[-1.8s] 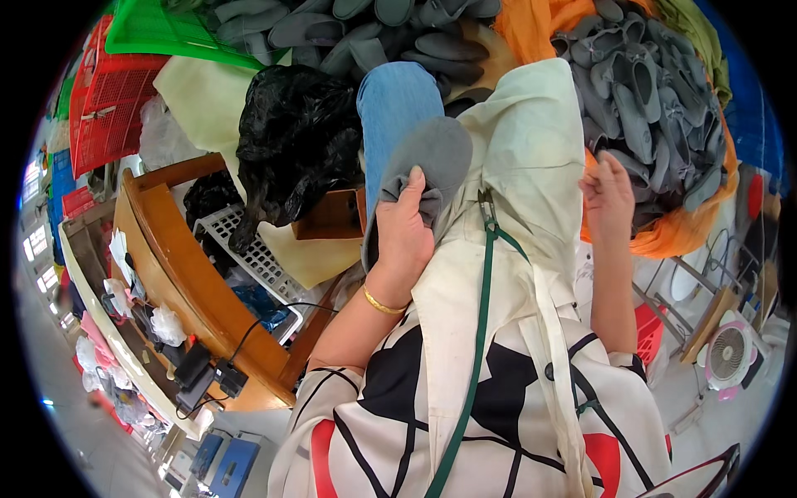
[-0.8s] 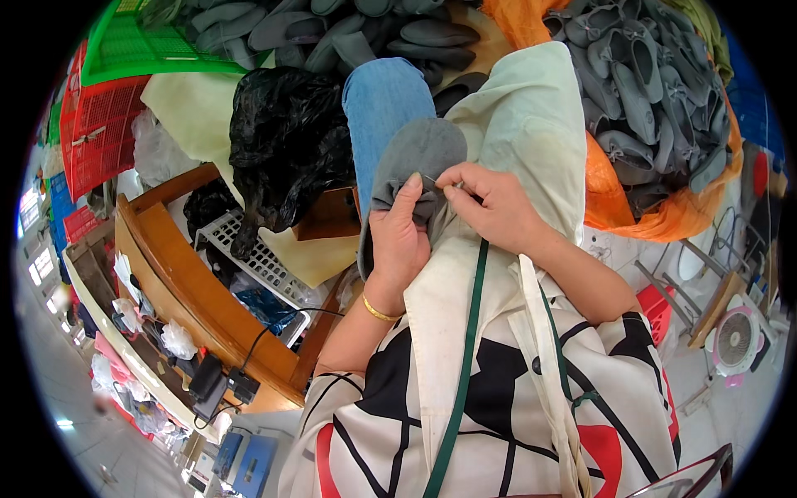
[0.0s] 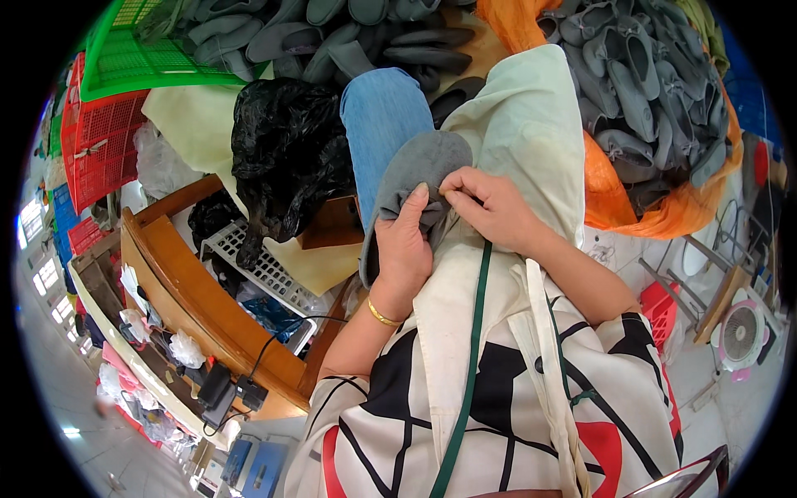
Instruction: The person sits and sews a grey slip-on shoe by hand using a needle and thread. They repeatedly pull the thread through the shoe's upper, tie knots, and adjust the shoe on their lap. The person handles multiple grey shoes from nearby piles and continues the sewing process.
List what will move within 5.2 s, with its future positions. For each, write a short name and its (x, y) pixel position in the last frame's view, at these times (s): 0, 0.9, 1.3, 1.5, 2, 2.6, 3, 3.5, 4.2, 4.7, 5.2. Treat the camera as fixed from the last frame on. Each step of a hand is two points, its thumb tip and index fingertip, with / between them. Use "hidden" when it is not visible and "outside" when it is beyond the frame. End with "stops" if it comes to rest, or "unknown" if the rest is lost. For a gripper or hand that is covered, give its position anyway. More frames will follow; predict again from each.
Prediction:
grey slip-on shoe with bow: (408, 189) (407, 191) (403, 206) (398, 204) (479, 175) (474, 172) (470, 171) stops
sewing needle with thread: (442, 193) (442, 183) (500, 176) (529, 173) (591, 170) (528, 191) (481, 207) (476, 206) hidden hidden hidden
left hand: (420, 187)/(417, 168) (421, 186)/(421, 169) (453, 203)/(457, 196) (465, 213)/(465, 204) (491, 178)/(491, 171) (473, 205)/(470, 201) (456, 201)/(469, 196) (456, 199)/(471, 194) (472, 212)/(475, 200) (482, 214)/(481, 207) (490, 220)/(489, 212)
right hand: (453, 197)/(450, 193) (446, 188)/(448, 183) (452, 192)/(454, 187) (472, 189)/(480, 187) (607, 158)/(602, 168) (656, 169)/(654, 166) (498, 217)/(490, 211) (491, 215)/(482, 210) (494, 219)/(487, 216) (493, 216)/(492, 219) (491, 207)/(491, 186)

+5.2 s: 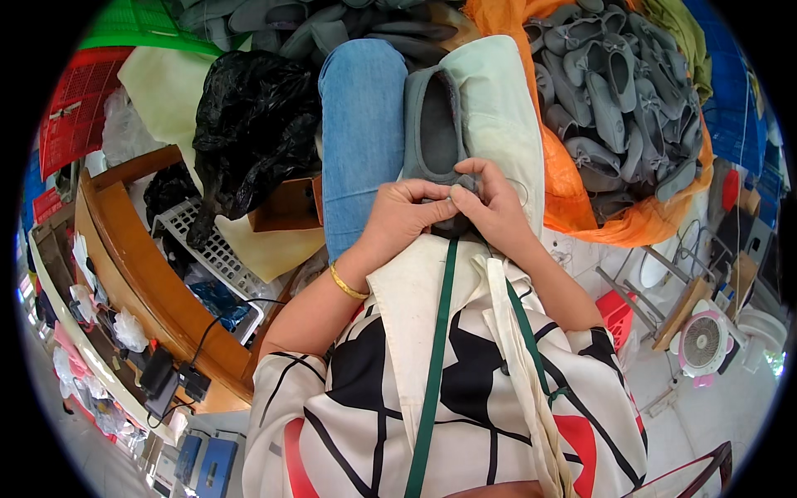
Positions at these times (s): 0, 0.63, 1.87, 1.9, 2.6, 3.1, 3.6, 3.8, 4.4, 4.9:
sewing needle with thread: hidden hidden (601, 205) (614, 205) (471, 191) (438, 203) (437, 205) (434, 204) (423, 194) hidden
left hand: (454, 205)/(454, 197) (446, 201)/(446, 188) (430, 232)/(434, 222) (430, 233)/(435, 223) (418, 225)/(427, 216) (419, 225)/(427, 216) (421, 224)/(428, 217) (421, 224)/(428, 215) (419, 225)/(430, 218) (417, 224)/(425, 213)
right hand: (457, 191)/(458, 170) (452, 177)/(448, 172) (618, 195)/(604, 205) (637, 201)/(623, 210) (479, 198)/(470, 197) (454, 212)/(447, 205) (457, 212)/(447, 205) (451, 209)/(441, 203) (429, 196)/(431, 187) (420, 192)/(425, 192)

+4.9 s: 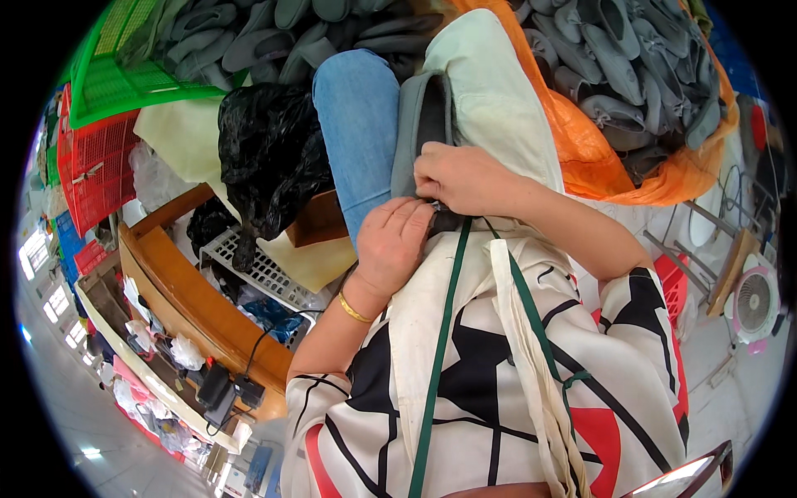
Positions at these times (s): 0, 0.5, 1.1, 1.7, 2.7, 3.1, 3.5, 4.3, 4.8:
sewing needle with thread: hidden hidden (443, 199) (442, 200) (438, 195) (429, 191) (449, 164) (511, 84) (429, 169)
right hand: (424, 186)/(431, 185) (599, 33)/(586, 30) (459, 207)/(457, 200) (461, 210)/(468, 210) (448, 208)/(459, 201) (438, 188)/(443, 181) (432, 186)/(436, 181) (532, 55)/(517, 72) (462, 185)/(449, 178)

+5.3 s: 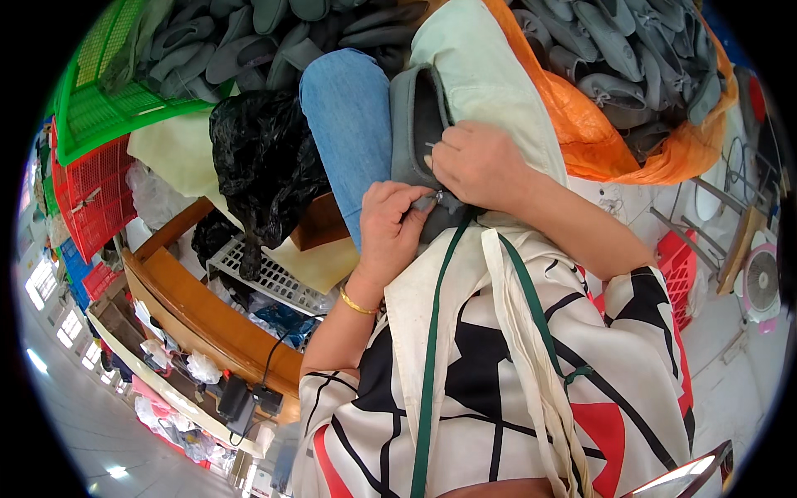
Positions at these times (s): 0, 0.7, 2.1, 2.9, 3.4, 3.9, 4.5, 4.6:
grey slip-on shoe with bow: (420, 147) (413, 151) (364, 137) (363, 138) (369, 141) (371, 143) (364, 141) (377, 141)
sewing needle with thread: (430, 146) (424, 139) hidden hidden (393, 30) (453, 80) hidden hidden
left hand: (427, 207)/(429, 196) (414, 218)/(395, 219) (355, 146)/(335, 138) (345, 134)/(338, 139) (336, 131)/(341, 140) (333, 134)/(332, 139) (354, 119)/(316, 124) (379, 110)/(323, 125)
right hand: (436, 161)/(452, 164) (426, 160)/(439, 162) (374, 128)/(359, 111) (376, 142)/(384, 129) (387, 13)/(386, 47) (464, 50)/(482, 86) (491, 148)/(480, 135) (509, 202)/(496, 185)

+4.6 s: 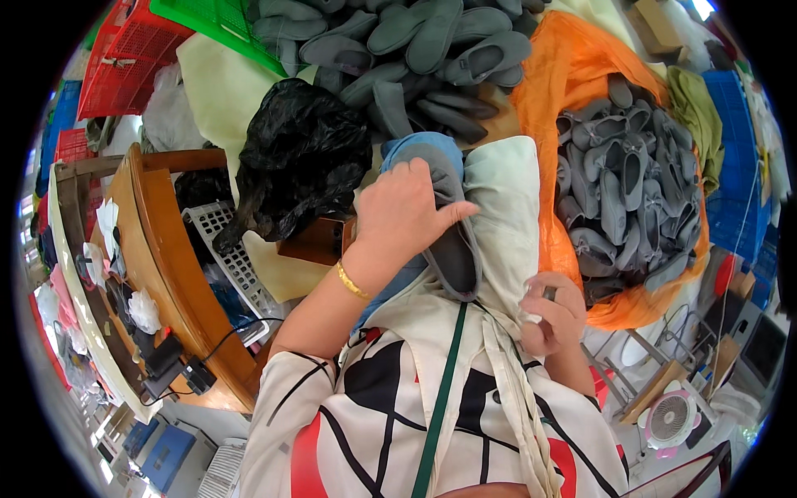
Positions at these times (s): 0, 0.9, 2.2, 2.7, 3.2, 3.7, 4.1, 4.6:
grey slip-on shoe with bow: (448, 224) (437, 220) (432, 223) (438, 227) (436, 229) (438, 239) (443, 229) (445, 227)
sewing needle with thread: hidden (473, 255) (430, 199) (427, 195) (429, 193) hidden hidden hidden
left hand: (461, 203)/(418, 187) (421, 184)/(410, 183) (414, 188)/(416, 191) (414, 186)/(417, 189) (411, 182)/(417, 186) (417, 186)/(419, 188) (418, 186)/(418, 190) (388, 177)/(390, 198)
right hand: (522, 309)/(524, 297) (480, 267)/(476, 264) (437, 207)/(438, 206) (440, 206)/(439, 200) (436, 203)/(440, 198) (425, 188)/(430, 186) (541, 147)/(532, 158) (476, 188)/(469, 169)

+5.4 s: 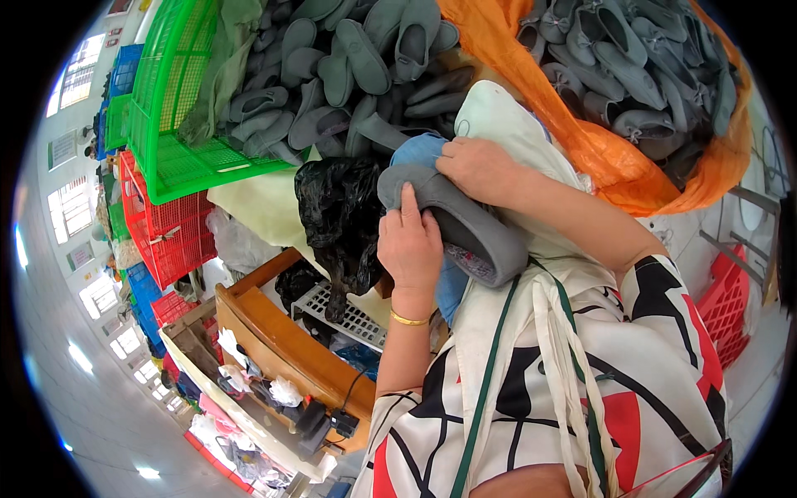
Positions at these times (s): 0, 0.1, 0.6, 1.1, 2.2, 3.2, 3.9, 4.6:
grey slip-on shoe with bow: (453, 219) (454, 221) (460, 244) (472, 240) (492, 247) (488, 242) stops
sewing needle with thread: hidden hidden (391, 162) (468, 228) (523, 214) (560, 145) (590, 153) (538, 269)
left hand: (426, 217)/(407, 187) (425, 213)/(402, 187) (417, 208)/(405, 188) (464, 194)/(474, 177) (479, 202)/(480, 212) (462, 201)/(465, 207) (484, 201)/(477, 193) (476, 195)/(477, 202)
right hand: (452, 173)/(453, 169) (441, 165)/(446, 160) (394, 156)/(412, 187) (476, 216)/(484, 241) (532, 205)/(527, 207) (562, 117)/(563, 127) (614, 147)/(612, 154) (553, 289)/(559, 289)

